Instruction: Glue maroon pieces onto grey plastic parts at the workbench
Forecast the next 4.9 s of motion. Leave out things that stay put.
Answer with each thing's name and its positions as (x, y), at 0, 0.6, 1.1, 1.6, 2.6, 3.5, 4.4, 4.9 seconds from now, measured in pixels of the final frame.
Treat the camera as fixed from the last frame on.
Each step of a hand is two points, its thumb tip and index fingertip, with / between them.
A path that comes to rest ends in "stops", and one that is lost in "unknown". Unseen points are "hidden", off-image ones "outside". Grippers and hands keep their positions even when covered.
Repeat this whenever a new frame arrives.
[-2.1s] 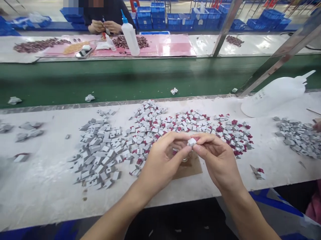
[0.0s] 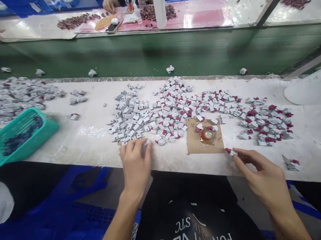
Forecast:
grey and maroon plastic part: (231, 153) (218, 136) (221, 135) (232, 133) (185, 84) (187, 60) stops
grey and maroon plastic part: (243, 71) (243, 71) (243, 71) (243, 71) (199, 67) (231, 143) (227, 140) (225, 134)
small grey plastic piece: (146, 143) (177, 153) (190, 145) (215, 133) hidden hidden hidden hidden
left hand: (148, 144)/(147, 141) (176, 155)/(177, 153) (192, 147)/(191, 145) (222, 135)/(222, 132) (186, 89)/(186, 89) (173, 84)/(179, 84) (155, 98)/(145, 101) (155, 95)/(147, 102)
right hand: (233, 156)/(231, 152) (219, 139)/(215, 133) (220, 136)/(217, 132) (229, 135)/(224, 130) (201, 73)/(196, 68) (233, 148)/(230, 142) (229, 141)/(225, 139) (228, 139)/(223, 133)

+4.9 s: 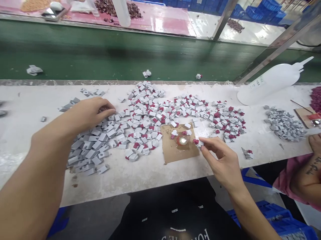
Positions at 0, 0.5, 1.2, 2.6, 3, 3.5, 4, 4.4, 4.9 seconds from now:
grey and maroon plastic part: (198, 142) (188, 142) (199, 139) (154, 77) (161, 62) (159, 64) (125, 68) stops
grey and maroon plastic part: (199, 76) (199, 76) (199, 76) (199, 76) (176, 64) (199, 144) (200, 143) (197, 146) (197, 146)
small grey plastic piece: hidden (158, 163) (168, 157) hidden hidden hidden hidden hidden hidden
left hand: (122, 106)/(113, 113) (156, 161)/(159, 166) (170, 159)/(170, 156) (153, 102)/(152, 98) (159, 76)/(159, 73) (159, 77)/(158, 76) (104, 121)/(110, 119) (118, 104)/(126, 100) (106, 97)/(108, 93)
right hand: (201, 146)/(197, 140) (193, 145)/(186, 141) (199, 140)/(196, 136) (170, 82)/(163, 76) (171, 75)/(169, 74) (202, 147)/(200, 144) (203, 147)/(203, 143) (199, 150)/(199, 145) (200, 150)/(199, 145)

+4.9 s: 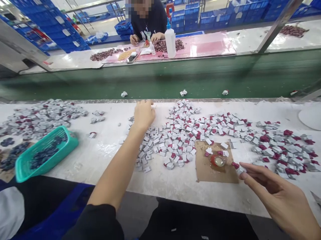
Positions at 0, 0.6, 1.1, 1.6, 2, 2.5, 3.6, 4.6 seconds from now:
grey and maroon plastic part: (239, 169) (231, 162) (230, 161) (247, 167) (242, 171) (197, 130) (178, 101) (178, 101)
grey and maroon plastic part: (225, 93) (225, 93) (225, 93) (225, 93) (225, 93) (225, 93) (234, 94) (262, 175)
small grey plastic piece: hidden (187, 154) (196, 178) (222, 163) (224, 168) hidden hidden hidden
left hand: (156, 110)/(157, 107) (184, 152)/(187, 152) (195, 181)/(198, 175) (227, 168)/(228, 163) (230, 172)/(232, 168) (196, 132)/(196, 129) (182, 96)/(181, 94) (157, 139)/(155, 137)
right hand: (241, 174)/(240, 168) (234, 167)/(228, 160) (232, 166)/(225, 160) (241, 167)/(236, 160) (234, 172)/(229, 163) (207, 108)/(195, 107) (230, 96)/(231, 101) (246, 175)/(246, 171)

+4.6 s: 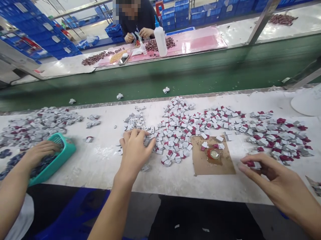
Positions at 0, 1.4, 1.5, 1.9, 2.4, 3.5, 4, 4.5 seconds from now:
grey and maroon plastic part: (253, 164) (225, 155) (226, 155) (236, 155) (232, 157) (193, 83) (179, 85) (179, 85)
grey and maroon plastic part: hidden (262, 96) (262, 96) (262, 96) (262, 96) (223, 92) (232, 124) (243, 167)
small grey plastic piece: hidden (189, 174) (192, 175) (215, 153) (220, 155) hidden hidden hidden
left hand: (153, 138)/(150, 136) (189, 177)/(191, 174) (192, 176)/(194, 173) (220, 157)/(221, 151) (225, 158)/(228, 154) (192, 86)/(187, 84) (150, 115)/(152, 112) (155, 128)/(155, 126)
right hand: (240, 166)/(240, 162) (228, 158)/(220, 153) (228, 158)/(221, 154) (235, 156)/(231, 147) (228, 158)/(223, 151) (220, 92)/(219, 91) unknown

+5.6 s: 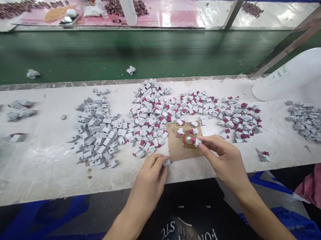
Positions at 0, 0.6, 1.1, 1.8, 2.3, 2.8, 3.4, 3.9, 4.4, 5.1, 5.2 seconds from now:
grey and maroon plastic part: (196, 141) (207, 135) (202, 136) (201, 137) (197, 137) (189, 80) (185, 64) (162, 59) stops
grey and maroon plastic part: hidden (221, 65) (221, 65) (221, 65) (221, 65) (221, 65) (204, 68) (210, 142) (209, 143) (194, 138) (197, 138)
small grey plastic piece: (167, 163) (185, 136) (181, 133) (185, 136) (189, 138) hidden hidden hidden hidden hidden hidden
left hand: (164, 164)/(170, 160) (190, 138)/(190, 134) (187, 134)/(185, 131) (189, 137)/(190, 134) (194, 140)/(195, 137) (180, 93)/(182, 92) (185, 72)/(180, 69) (111, 115)/(116, 111) (112, 110)/(114, 113) (164, 162)/(170, 160) (166, 161)/(173, 157)
right hand: (199, 143)/(194, 139) (207, 136)/(203, 132) (201, 139)/(196, 133) (203, 138)/(199, 133) (197, 140)/(193, 134) (207, 88)/(203, 82) (199, 75)/(203, 69) (216, 149)/(211, 144) (213, 147)/(208, 144) (198, 144)/(191, 141) (198, 144)/(193, 140)

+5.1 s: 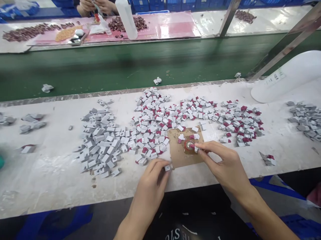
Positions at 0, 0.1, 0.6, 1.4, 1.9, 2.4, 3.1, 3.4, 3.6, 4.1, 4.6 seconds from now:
grey and maroon plastic part: (194, 147) (196, 146) (213, 145) (189, 85) (192, 74) (163, 80) stops
grey and maroon plastic part: (238, 75) (238, 75) (238, 75) (219, 74) (209, 77) (215, 139) (215, 154) (208, 152) (201, 149) (195, 147) (205, 145)
small grey plastic piece: (168, 168) (170, 167) (196, 143) hidden hidden hidden hidden hidden hidden hidden hidden
small grey plastic piece: hidden hidden hidden hidden hidden hidden (123, 135) (124, 134) (153, 153) (169, 162) (191, 144)
left hand: (167, 170)/(172, 168) (169, 168)/(175, 165) (202, 146)/(202, 142) (185, 91)/(187, 89) (193, 75)/(187, 73) (150, 133)/(152, 127) (118, 138)/(123, 134) (122, 137)/(121, 135) (152, 159)/(150, 156) (166, 166)/(171, 164) (196, 147)/(195, 144)
right hand: (200, 150)/(193, 148) (200, 150)/(194, 147) (209, 147)/(207, 142) (215, 84)/(210, 79) (204, 77)/(207, 78) (216, 143)/(213, 139) (217, 158)/(216, 152) (211, 154)/(209, 148) (205, 153)/(202, 147) (200, 150)/(193, 145) (206, 147)/(202, 142)

